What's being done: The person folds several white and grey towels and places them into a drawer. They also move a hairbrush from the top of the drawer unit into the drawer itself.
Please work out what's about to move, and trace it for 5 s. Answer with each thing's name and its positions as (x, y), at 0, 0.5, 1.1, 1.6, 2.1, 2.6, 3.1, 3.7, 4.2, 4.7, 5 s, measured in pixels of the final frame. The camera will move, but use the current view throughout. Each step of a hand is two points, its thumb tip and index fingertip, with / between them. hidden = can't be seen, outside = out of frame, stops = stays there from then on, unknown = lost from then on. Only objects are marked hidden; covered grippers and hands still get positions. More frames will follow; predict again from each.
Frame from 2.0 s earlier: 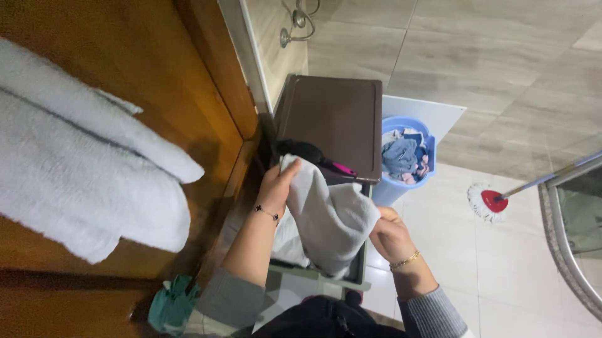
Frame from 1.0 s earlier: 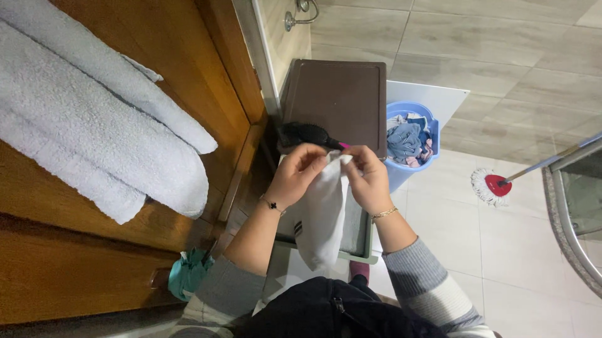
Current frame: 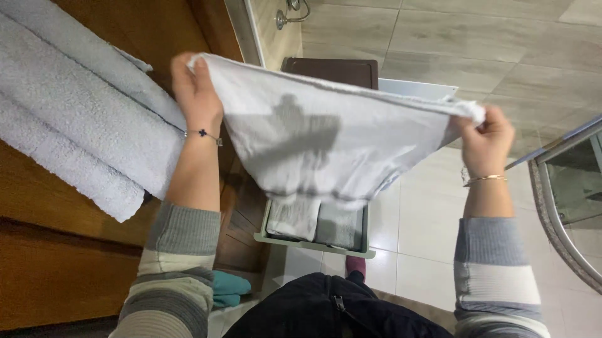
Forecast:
white towel with dark stripes: (325, 136) (332, 189) (329, 194) (330, 185) (331, 195) (339, 185) (336, 176) (339, 139) (322, 193) stops
left hand: (197, 64)/(195, 60) (211, 178)/(214, 176) (249, 172)/(247, 167) (298, 159)/(299, 148) (348, 181)/(350, 165) (345, 165)/(344, 159) (341, 141)/(343, 134) (301, 130)/(307, 108) (288, 222)/(289, 217) (293, 175)/(289, 178) (296, 182)/(287, 184)
right hand: (459, 118)/(466, 120) (459, 202)/(452, 195) (409, 177)/(409, 177) (400, 196)/(406, 200) (373, 226)/(377, 231) (386, 212)/(391, 210) (367, 187)/(368, 193) (377, 142)/(384, 114) (362, 231)/(357, 221) (349, 200)/(356, 194) (343, 210)/(357, 196)

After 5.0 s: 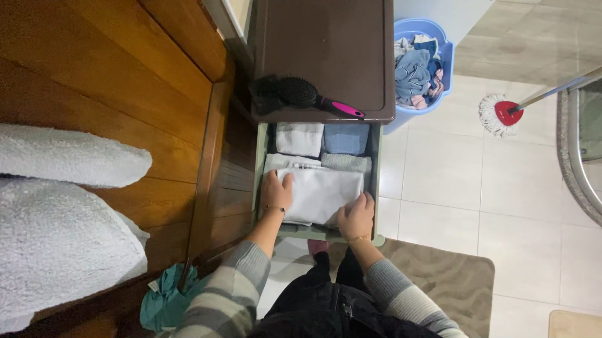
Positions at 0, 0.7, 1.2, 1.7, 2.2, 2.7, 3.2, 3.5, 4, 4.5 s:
white towel with dark stripes: (320, 195) (332, 186) (344, 178) (342, 180) (340, 187) stops
black and pink hairbrush: (315, 99) (315, 99) (315, 99) (315, 99) (311, 101) (321, 99) (356, 149) (362, 133) (360, 126) (362, 137)
small dark square container: (265, 96) (265, 96) (265, 96) (265, 96) (265, 96) (265, 96) (265, 96) (265, 96) (265, 96) (273, 82)
left hand: (290, 175)/(278, 175) (320, 201)/(314, 204) (340, 223)/(328, 222) (312, 197)/(309, 197) (294, 172)/(294, 171) (297, 172)/(297, 170) (307, 175)/(308, 172) (302, 172)/(302, 170) (267, 120)/(261, 124) (277, 77)/(258, 82)
right hand: (344, 208)/(361, 193) (357, 156)/(358, 143) (323, 181)/(339, 148) (317, 186)/(337, 151) (336, 124)/(344, 99) (337, 126)/(343, 114) (353, 172)/(361, 166) (357, 143)/(369, 133) (354, 146)/(361, 128) (356, 168)/(353, 157)

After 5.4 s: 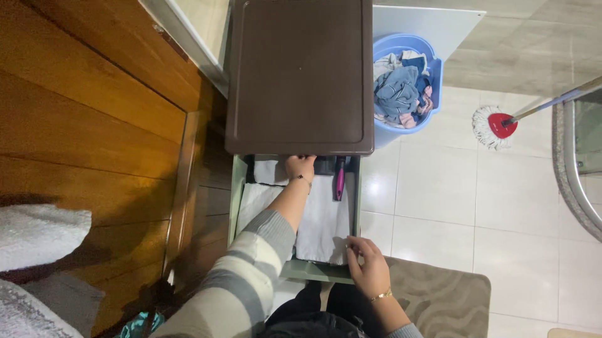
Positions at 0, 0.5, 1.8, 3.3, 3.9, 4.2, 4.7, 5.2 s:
green plastic drawer: (294, 216) (294, 216) (300, 182) (303, 160) stops
green plastic drawer: hidden hidden hidden (316, 178) (309, 200) (308, 215) stops
folded off-white towel: hidden hidden hidden hidden (279, 167) (279, 167) (279, 167) (311, 204)
left hand: (314, 152)/(314, 158) (316, 160)/(307, 158) (246, 209)/(230, 192) (265, 176)/(257, 165) (257, 218)/(250, 222) (253, 247)/(246, 247) (268, 241)/(258, 233) (298, 235)/(294, 230)
right hand: (350, 251)/(348, 240) (347, 276)/(348, 257) (356, 210)/(358, 201) (356, 177)/(365, 162) (347, 220)/(358, 223) (348, 254)/(353, 251) (339, 251)/(344, 251) (334, 231)/(335, 245)

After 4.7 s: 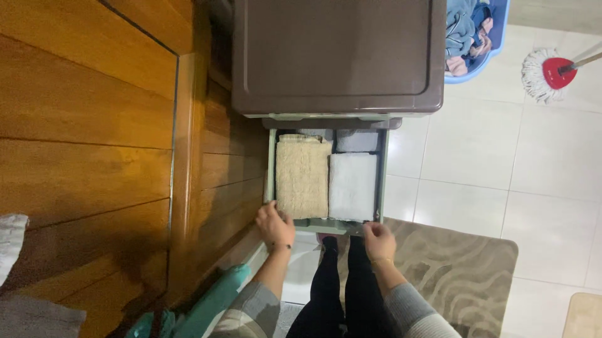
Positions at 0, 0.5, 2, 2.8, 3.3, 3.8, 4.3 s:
folded off-white towel: (353, 187) (350, 185) outside stops
beige towel: (303, 178) (303, 178) (303, 178) (293, 169) (281, 184) (316, 293) outside
left hand: (285, 215)/(272, 205) (319, 208)/(313, 202) (234, 53)/(216, 41) (279, 217)/(277, 214) (288, 219)/(252, 190) (320, 258)/(313, 227) outside
right hand: (366, 226)/(371, 225) (357, 201)/(355, 214) (363, 223)/(361, 224) (299, 131)/(310, 133) (290, 197)/(292, 196) (312, 337)/(314, 321) (411, 250)/(409, 227)

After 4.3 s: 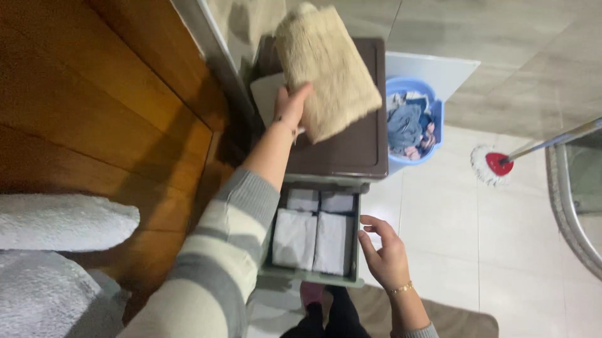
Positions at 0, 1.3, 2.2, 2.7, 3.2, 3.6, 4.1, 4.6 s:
beige towel: (326, 73) (339, 78) stops
large white towel: (332, 243) (333, 225) (320, 267) (319, 251) (354, 62) (304, 96) (286, 88) (286, 88)
left hand: (311, 86)/(298, 87) (281, 233)/(280, 228) (307, 240)/(307, 239) (325, 229)/(332, 214) (267, 29)/(280, 40) (247, 94)/(260, 104) (258, 188)/(257, 184) (265, 236)/(265, 233)
right hand: (363, 233)/(362, 221) (336, 213)/(339, 206) (316, 251)/(316, 250) (338, 243)/(341, 226) (393, 244)/(399, 228) (376, 242)/(376, 229) (333, 217)/(336, 213) (311, 213)/(314, 201)

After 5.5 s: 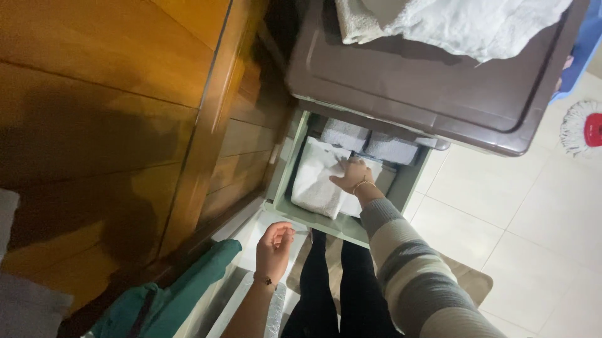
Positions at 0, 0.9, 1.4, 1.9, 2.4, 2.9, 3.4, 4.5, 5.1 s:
small off-white towel: (362, 184) (406, 251) hidden hidden hidden hidden hidden hidden hidden
small light grey towel: hidden hidden (346, 188) (346, 188) (346, 188) (346, 188) (347, 184) (329, 208) (397, 180)
left hand: (289, 229)/(292, 227) (342, 233)/(338, 184) outside (481, 52)/outside (316, 217)/(322, 211) (311, 212)/(314, 205) (311, 218)/(315, 210) (333, 300)/(328, 239) (461, 217)/(464, 187)
right hand: (330, 177)/(340, 160) outside outside/(481, 312) (430, 279)/(436, 261) (376, 228)/(384, 224) (365, 179)/(371, 158) (361, 175)/(365, 166) (368, 310)/(371, 317) outside

